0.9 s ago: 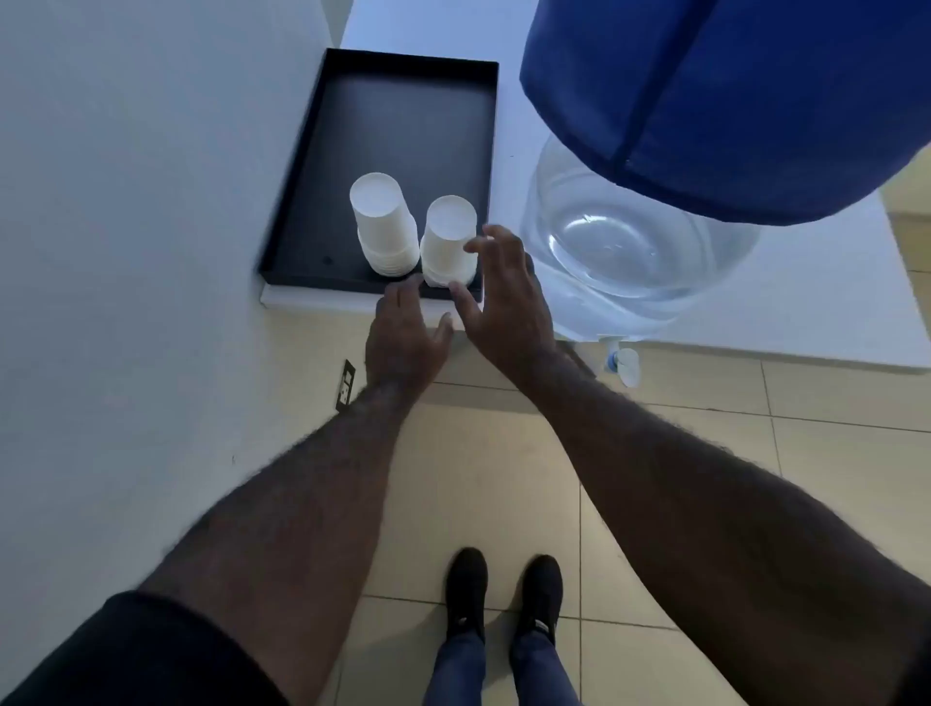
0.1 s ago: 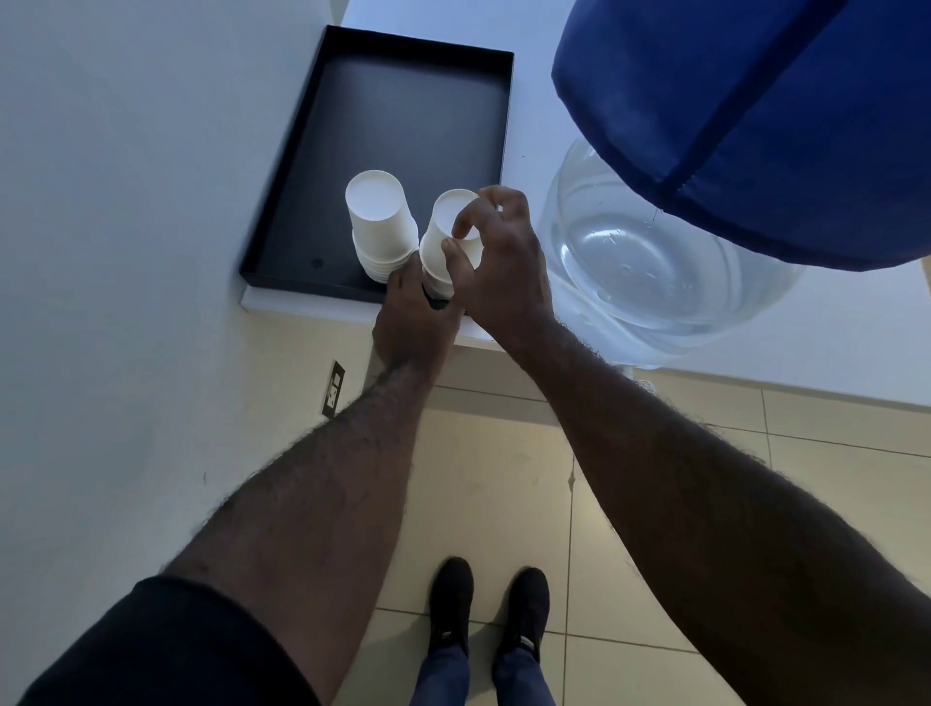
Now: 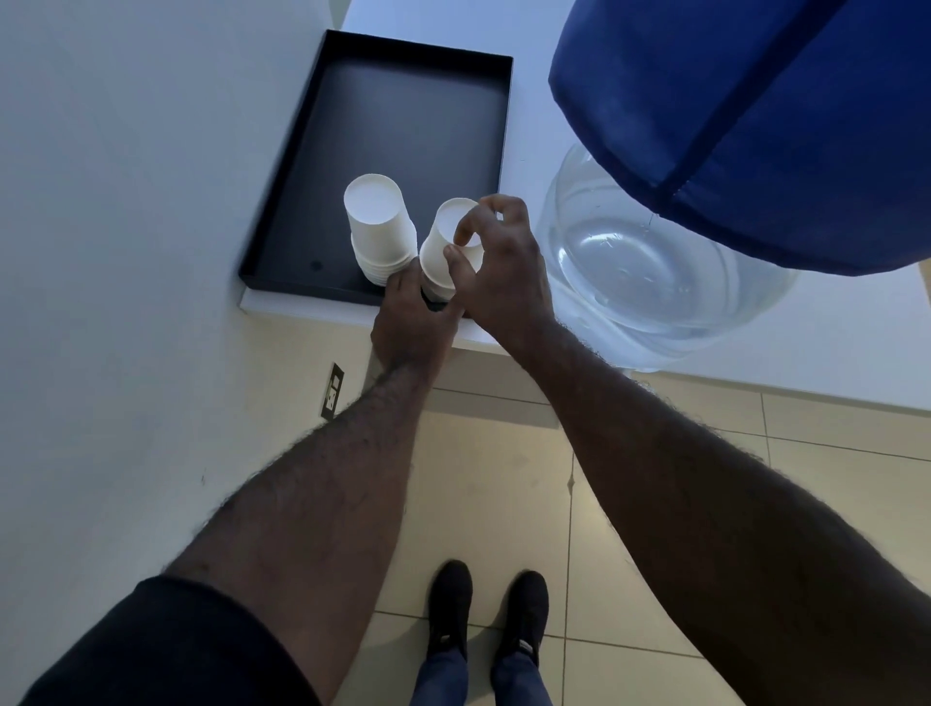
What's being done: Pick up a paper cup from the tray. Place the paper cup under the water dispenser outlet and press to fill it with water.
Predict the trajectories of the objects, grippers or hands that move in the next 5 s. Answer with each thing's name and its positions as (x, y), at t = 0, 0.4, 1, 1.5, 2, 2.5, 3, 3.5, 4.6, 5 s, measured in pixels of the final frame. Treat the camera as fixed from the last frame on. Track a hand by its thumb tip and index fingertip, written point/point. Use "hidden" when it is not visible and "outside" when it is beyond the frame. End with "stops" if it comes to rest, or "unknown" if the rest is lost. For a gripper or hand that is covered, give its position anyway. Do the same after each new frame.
white paper cup: (452, 237) (459, 196) (556, 300) (566, 453) (610, 437) (628, 407) stops
left hand: (461, 288)/(429, 264) (464, 291)/(428, 266) (464, 304)/(417, 268) (506, 343)/(493, 369) (648, 436)/(624, 365) (644, 429)/(636, 381) (653, 427)/(640, 380) (667, 383)/(645, 377) stops
right hand: (450, 250)/(464, 241) (458, 214)/(478, 204) (567, 359)/(570, 300) (557, 510)/(546, 433) (582, 467)/(620, 428) (594, 414)/(629, 388) (591, 419)/(630, 391) (587, 430)/(626, 397) (589, 423)/(627, 395) (590, 423)/(629, 394)

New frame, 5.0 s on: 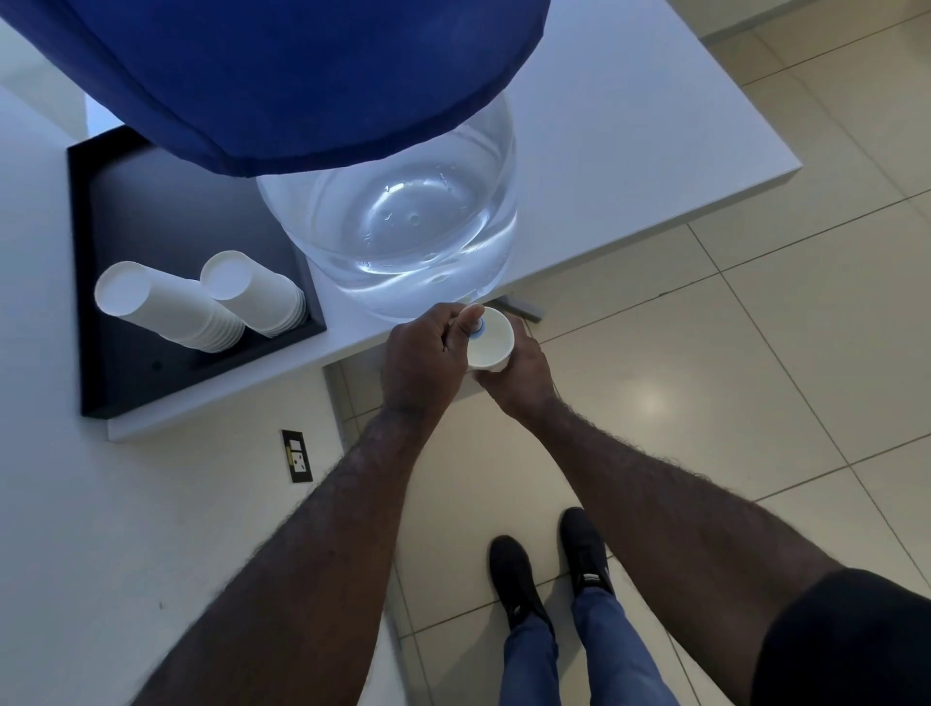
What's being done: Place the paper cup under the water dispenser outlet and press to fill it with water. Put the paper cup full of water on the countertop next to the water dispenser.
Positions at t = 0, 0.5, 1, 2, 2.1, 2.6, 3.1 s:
white paper cup: (490, 341) (491, 340) (491, 339) (528, 347) (541, 336) (572, 225) (566, 195)
left hand: (473, 301)/(466, 304) (471, 304)/(463, 304) (479, 316)/(468, 305) (493, 349)/(485, 315) (494, 352)/(486, 318) (491, 345)/(485, 308) (487, 344)/(482, 309)
right hand: (470, 367)/(492, 322) (469, 367)/(492, 321) (466, 367)/(490, 321) (514, 376)/(542, 331) (520, 367)/(551, 322) (536, 270)/(589, 223) (538, 238)/(584, 200)

